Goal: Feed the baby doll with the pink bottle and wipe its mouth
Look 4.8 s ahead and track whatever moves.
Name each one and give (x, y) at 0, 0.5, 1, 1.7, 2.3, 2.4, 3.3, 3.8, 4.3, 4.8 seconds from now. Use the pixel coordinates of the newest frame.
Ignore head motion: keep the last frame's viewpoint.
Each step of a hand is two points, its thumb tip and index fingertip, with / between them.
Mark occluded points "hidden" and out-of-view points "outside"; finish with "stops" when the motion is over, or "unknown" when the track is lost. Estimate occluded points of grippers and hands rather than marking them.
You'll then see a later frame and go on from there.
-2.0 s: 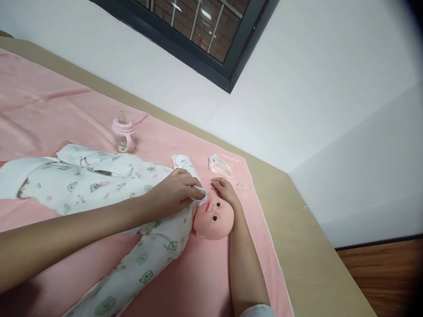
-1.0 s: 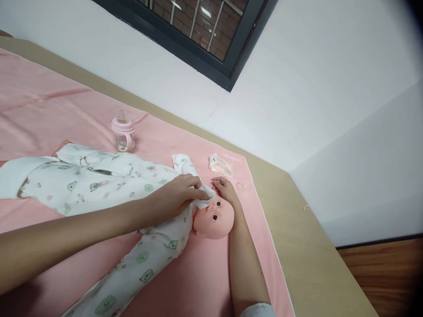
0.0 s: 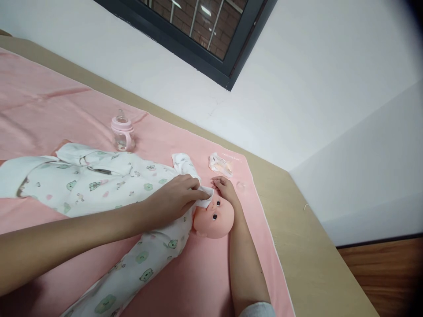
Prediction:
white wipe: (206, 196) (202, 204) (202, 204) (201, 200) (201, 197) (201, 197) (203, 197) (203, 194) (207, 199) (207, 199)
left hand: (190, 193)/(205, 202) (190, 203)/(197, 215) (190, 201)/(196, 211) (191, 197)/(197, 205) (193, 195)/(195, 203) (194, 194)/(195, 202) (184, 193)/(204, 201) (183, 192)/(204, 200) (190, 194)/(207, 206) (189, 195)/(208, 205)

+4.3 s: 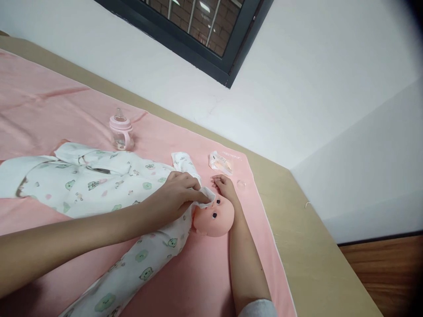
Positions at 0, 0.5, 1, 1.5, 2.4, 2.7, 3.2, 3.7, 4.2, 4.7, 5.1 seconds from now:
white wipe: (206, 197) (206, 198) (205, 195) (201, 196) (193, 191) (192, 200) (190, 210) (195, 211) (196, 210) (195, 207) (196, 205)
left hand: (190, 193)/(207, 205) (189, 194)/(207, 204) (188, 193)/(206, 202) (191, 191)/(199, 203) (203, 186)/(194, 193) (206, 189)/(195, 197) (200, 203)/(199, 205) (198, 203)/(201, 210) (199, 203)/(201, 209) (198, 197)/(200, 204) (197, 196)/(202, 201)

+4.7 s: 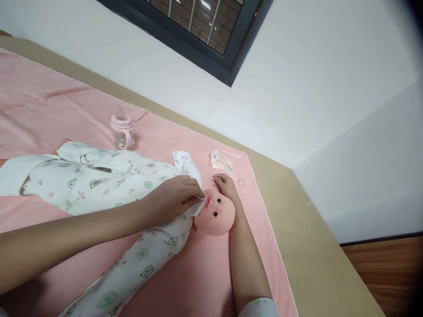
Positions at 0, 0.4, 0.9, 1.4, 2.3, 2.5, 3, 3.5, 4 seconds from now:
white wipe: (196, 206) (196, 203) (199, 201) (201, 199) (202, 202) (202, 202) (202, 201) (191, 166) (189, 167)
left hand: (199, 196)/(201, 202) (197, 195)/(203, 199) (195, 193)/(204, 200) (194, 192)/(207, 198) (194, 195)/(208, 204) (194, 195)/(208, 204) (194, 194)/(207, 202) (186, 171)/(199, 177) (183, 156)/(193, 148)
right hand: (216, 179)/(213, 178) (216, 179)/(213, 178) (216, 179)/(213, 178) (216, 179)/(213, 177) (216, 179)/(213, 178) (216, 179)/(213, 178) (216, 178)/(213, 178) (223, 169)/(217, 168) (212, 177)/(196, 171)

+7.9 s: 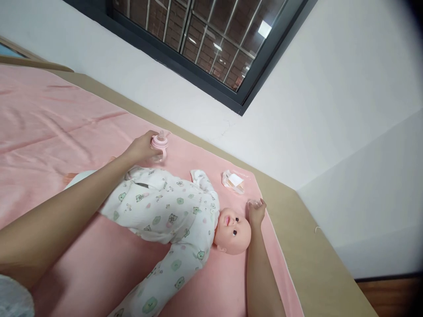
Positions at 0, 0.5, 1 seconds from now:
pink baby bottle: (159, 148) (209, 172) (219, 192)
clear bottle cap: (254, 204) (269, 181) (242, 187)
left hand: (162, 151)/(159, 136) (208, 183)/(215, 156) (218, 204)/(227, 175)
right hand: (251, 202)/(261, 199) (265, 188)/(280, 171) (234, 203)/(250, 178)

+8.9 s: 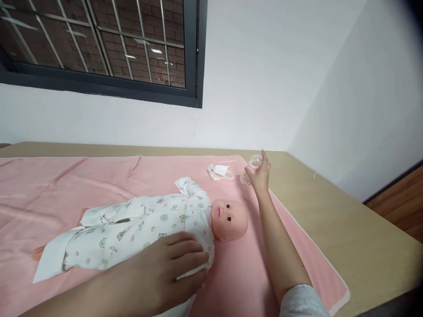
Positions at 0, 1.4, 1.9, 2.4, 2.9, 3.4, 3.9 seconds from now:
pink baby bottle: (251, 171) (173, 198) (129, 172) (125, 180) (126, 184) stops
clear bottle cap: (256, 161) (191, 188) (255, 164) (253, 178) (252, 186) stops
left hand: (201, 275)/(206, 283) (177, 204)/(175, 182) (135, 179)/(127, 157) (131, 186)/(128, 169) (129, 188)/(127, 175) (131, 187)/(123, 174) (123, 175)/(89, 148)
right hand: (247, 168)/(263, 151) (179, 206)/(195, 171) (248, 165)/(261, 157) unknown

